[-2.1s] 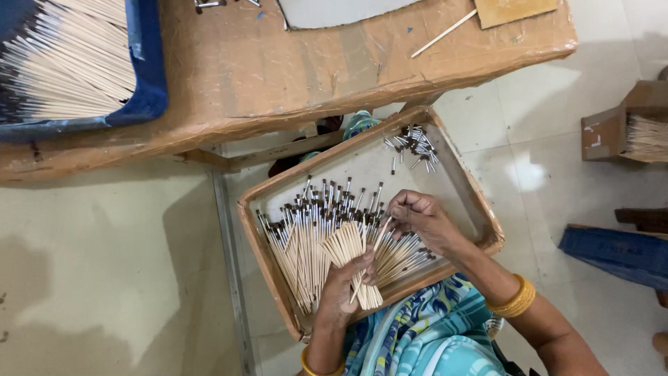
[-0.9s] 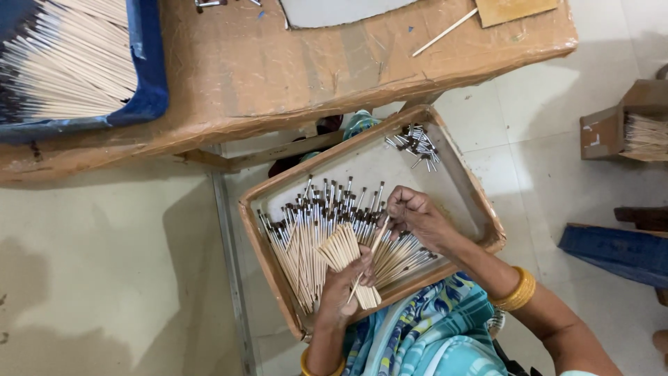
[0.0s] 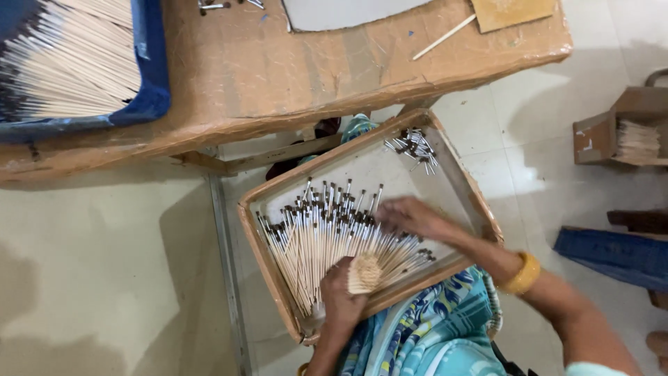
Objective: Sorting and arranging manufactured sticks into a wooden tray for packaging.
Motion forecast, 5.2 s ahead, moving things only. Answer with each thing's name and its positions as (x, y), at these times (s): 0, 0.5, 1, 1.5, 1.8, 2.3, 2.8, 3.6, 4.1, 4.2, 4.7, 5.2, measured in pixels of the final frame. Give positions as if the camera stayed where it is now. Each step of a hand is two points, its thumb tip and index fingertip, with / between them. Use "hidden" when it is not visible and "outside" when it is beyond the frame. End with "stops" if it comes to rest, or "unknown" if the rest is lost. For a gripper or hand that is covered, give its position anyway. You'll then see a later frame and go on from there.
bundle of wooden sticks: (362, 275) (328, 273) (342, 262) (345, 264) (360, 275) (326, 273) (345, 265) (320, 270) (344, 258) (341, 258) (343, 262) (349, 271)
wooden brush stick: hidden hidden hidden hidden hidden hidden hidden (340, 289) (362, 257) (361, 257) (363, 262) hidden
left hand: (366, 278)/(357, 259) (344, 272)/(339, 263) (358, 257)/(360, 252) (363, 261)/(363, 257) (370, 277)/(364, 262) (338, 283)/(319, 263) (362, 262)/(364, 255) (338, 274)/(324, 267) (362, 254)/(365, 248) (359, 254)/(362, 247) (363, 259)/(364, 251) (350, 280)/(345, 258)
right hand: (379, 215)/(379, 222) (394, 155)/(392, 135) (386, 204)/(384, 208) (390, 213)/(390, 218) (382, 225)/(382, 230) (399, 164)/(392, 157) (386, 216)/(383, 219) (401, 159)/(391, 146) (388, 212)/(386, 216) (389, 209)/(385, 215) (387, 213)/(385, 219) (393, 206)/(381, 210)

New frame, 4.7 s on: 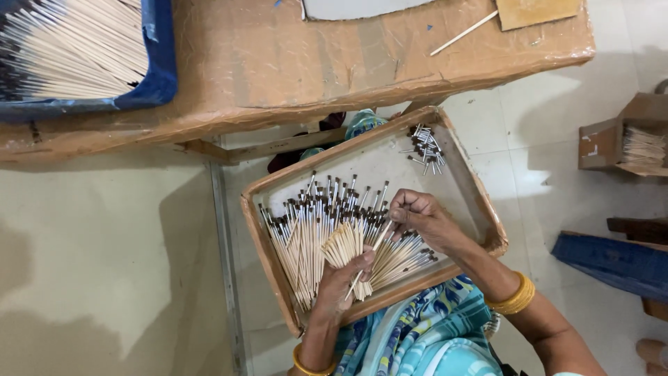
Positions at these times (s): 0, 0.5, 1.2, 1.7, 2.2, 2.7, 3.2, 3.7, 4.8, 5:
bundle of wooden sticks: (348, 258) (353, 267) (343, 261) (350, 260) (373, 273) (332, 294) (349, 253) (377, 264) (358, 255) (369, 258)
wooden brush stick: hidden hidden (363, 264) (370, 265) (381, 248) hidden hidden hidden hidden hidden
wooden brush stick: hidden hidden hidden hidden hidden hidden (369, 252) (386, 238) hidden hidden
wooden brush stick: hidden hidden hidden hidden hidden hidden hidden hidden (379, 251) (389, 240)
left hand: (369, 256)/(369, 248) (354, 276)/(349, 254) (360, 260)/(363, 252) (369, 261)/(370, 254) (385, 278)/(375, 256) (349, 295)/(343, 287) (365, 252)/(369, 248) (384, 265)/(379, 249) (376, 251)/(379, 243) (379, 263)/(377, 247)
right hand: (395, 211)/(392, 216) (400, 204)/(387, 207) (397, 209)/(394, 212) (394, 223)/(394, 226) (391, 225)/(392, 228) (395, 177)/(393, 168) (399, 200)/(397, 204) (397, 214)/(398, 217) (408, 204)/(404, 209) (399, 217)/(397, 221)

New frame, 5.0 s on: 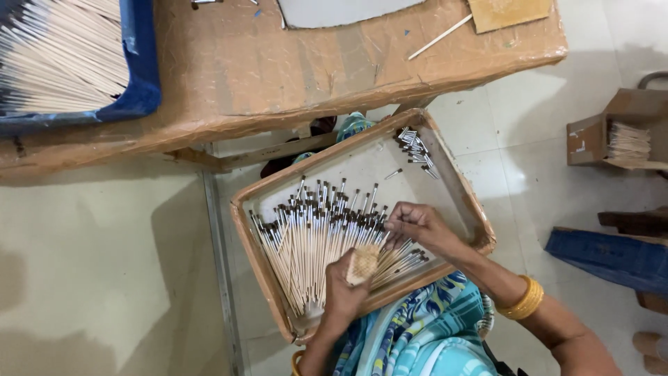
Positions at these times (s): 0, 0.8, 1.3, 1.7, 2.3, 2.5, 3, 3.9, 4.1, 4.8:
bundle of wooden sticks: (362, 264) (338, 262) (370, 273) (318, 275) (341, 258) (344, 259) (323, 273) (339, 256) (344, 259) (334, 269)
wooden brush stick: hidden (357, 263) (374, 247) hidden hidden hidden hidden hidden hidden hidden
left hand: (372, 269)/(370, 252) (357, 260)/(359, 253) (375, 276)/(369, 258) (335, 273)/(330, 266) (359, 256)/(362, 248) (366, 257)/(365, 252) (337, 279)/(332, 266) (357, 255)/(361, 246) (360, 255)/(365, 249) (346, 276)/(342, 260)
right hand: (390, 222)/(389, 227) (384, 207)/(381, 210) (381, 228)/(380, 231) (407, 148)/(402, 137) (389, 205)/(386, 208) (386, 214)/(386, 217) (400, 157)/(396, 149) (389, 196)/(386, 196) (391, 208)/(386, 210) (389, 163)/(388, 148)

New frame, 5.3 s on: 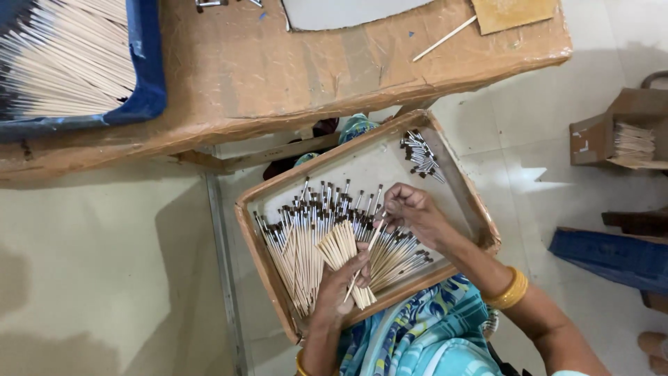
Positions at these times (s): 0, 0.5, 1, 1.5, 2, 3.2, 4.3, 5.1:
bundle of wooden sticks: (344, 260) (354, 263) (323, 269) (347, 262) (353, 265) (346, 263) (361, 272) (348, 260)
wooden brush stick: (362, 261) (374, 247) hidden hidden hidden hidden hidden hidden
left hand: (363, 255)/(366, 247) (368, 265)/(368, 255) (338, 274)/(336, 265) (366, 261)/(367, 255) (370, 264)/(369, 250) (363, 261)/(364, 256) (362, 274)/(361, 260) (365, 256)/(364, 251)
right hand: (389, 204)/(387, 208) (384, 219)/(381, 223) (424, 170)/(415, 159) (397, 201)/(394, 204) (396, 211)/(395, 215) (389, 214)/(385, 211) (385, 224)/(382, 226) (394, 206)/(390, 206)

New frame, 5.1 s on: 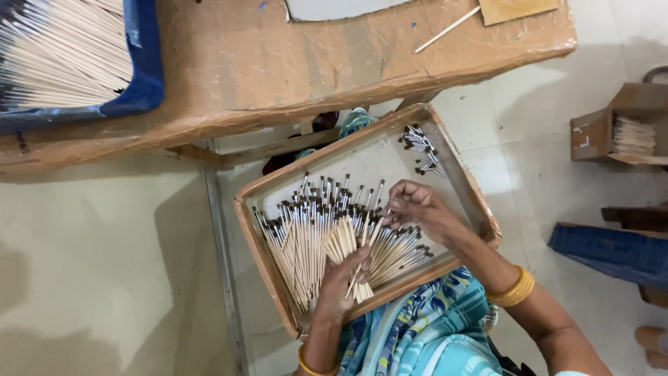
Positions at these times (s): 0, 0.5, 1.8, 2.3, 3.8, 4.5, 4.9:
bundle of wooden sticks: (348, 257) (378, 265) (351, 259) (359, 268) (337, 260) (352, 258) (335, 263)
wooden brush stick: (364, 257) (378, 242) hidden hidden hidden hidden hidden
left hand: (365, 253)/(364, 249) (379, 265)/(373, 248) (369, 253)/(371, 244) (363, 271)/(353, 251) (362, 258)/(356, 251) (360, 264)/(356, 251) (337, 277)/(322, 254)
right hand: (393, 203)/(390, 202) (387, 214)/(389, 219) (399, 204)/(399, 207) (365, 213)/(374, 222) (385, 205)/(383, 211) (374, 216)/(377, 219) (415, 157)/(411, 147)

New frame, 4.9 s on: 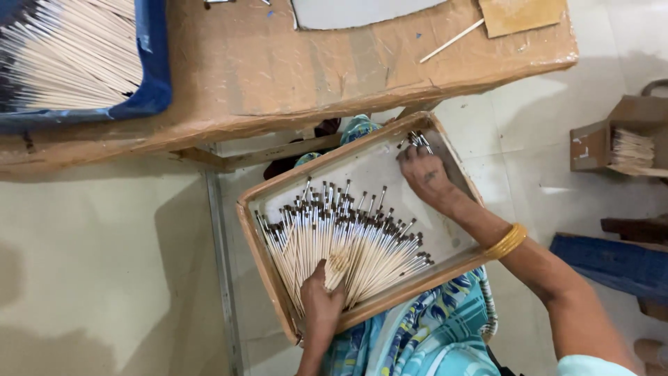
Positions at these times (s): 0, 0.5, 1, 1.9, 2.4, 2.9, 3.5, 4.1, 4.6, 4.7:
bundle of wooden sticks: (336, 268) (337, 264) (346, 264) (335, 269) (351, 263) (354, 272) (344, 265) (369, 270) (331, 271) (337, 264)
wooden brush stick: hidden hidden hidden hidden hidden hidden (365, 261) (377, 244) hidden hidden
left hand: (338, 282)/(323, 259) (358, 260)/(355, 247) (365, 260)/(367, 250) (349, 272)/(350, 263) (372, 259)/(374, 250) (357, 277)/(354, 262) (364, 261)/(366, 248) (365, 277)/(363, 258) (346, 269)/(349, 269) (356, 263)/(355, 257)
right hand: (417, 164)/(413, 154) (398, 181)/(398, 176) (398, 204)/(396, 209) (411, 172)/(406, 163) (397, 211)/(396, 213) (393, 197)/(396, 195) (392, 204)/(389, 208) (384, 215)/(383, 221) (403, 175)/(398, 166) (394, 187)/(395, 183)

